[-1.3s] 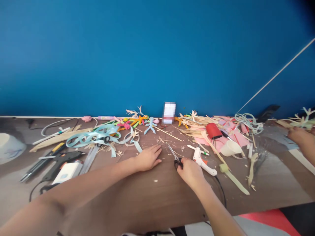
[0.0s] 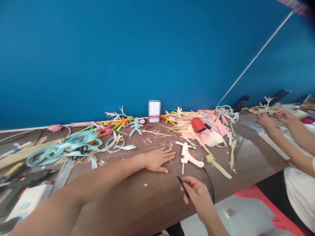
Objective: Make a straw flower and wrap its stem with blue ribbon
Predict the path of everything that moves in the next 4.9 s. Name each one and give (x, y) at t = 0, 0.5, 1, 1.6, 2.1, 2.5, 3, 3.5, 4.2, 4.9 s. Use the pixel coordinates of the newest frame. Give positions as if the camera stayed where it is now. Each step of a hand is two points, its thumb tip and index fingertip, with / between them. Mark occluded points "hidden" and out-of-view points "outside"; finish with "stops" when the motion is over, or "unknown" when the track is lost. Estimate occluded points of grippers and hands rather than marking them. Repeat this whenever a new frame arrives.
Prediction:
black-handled scissors: (180, 180) (173, 173) (174, 170) (174, 170) (174, 170) (174, 170) (174, 170) (174, 170) (174, 170) (166, 166)
small fringed straw piece: hidden hidden (200, 136) (192, 132) (146, 162) (142, 157) (145, 157) (145, 157) (144, 157) (144, 160)
left hand: (166, 171)/(175, 155) (155, 159)/(161, 146) (150, 162)/(148, 145) (154, 161)/(156, 150) (147, 156)/(147, 159) (144, 156)/(145, 159) (145, 157)/(147, 160) (146, 158)/(148, 160) (145, 157)/(146, 159) (144, 157)/(145, 160)
right hand: (182, 182)/(180, 182) (179, 181)/(178, 179) (198, 144)/(196, 145) (193, 140)/(191, 141) (148, 159)/(149, 162) (145, 163)/(143, 164) (146, 160)/(147, 162) (146, 160)/(148, 163) (145, 160)/(148, 163) (162, 167)/(162, 168)

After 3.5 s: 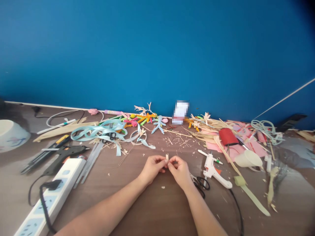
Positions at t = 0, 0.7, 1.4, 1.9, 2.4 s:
black-handled scissors: (197, 182) (197, 182) (188, 175) (191, 181) (180, 180)
small fringed straw piece: (167, 159) (166, 158) (166, 161) (165, 162) (166, 166)
right hand: (167, 162)/(169, 165) (167, 162)/(169, 166) (184, 175)/(184, 176) (197, 189)/(198, 190) (178, 188)/(182, 188)

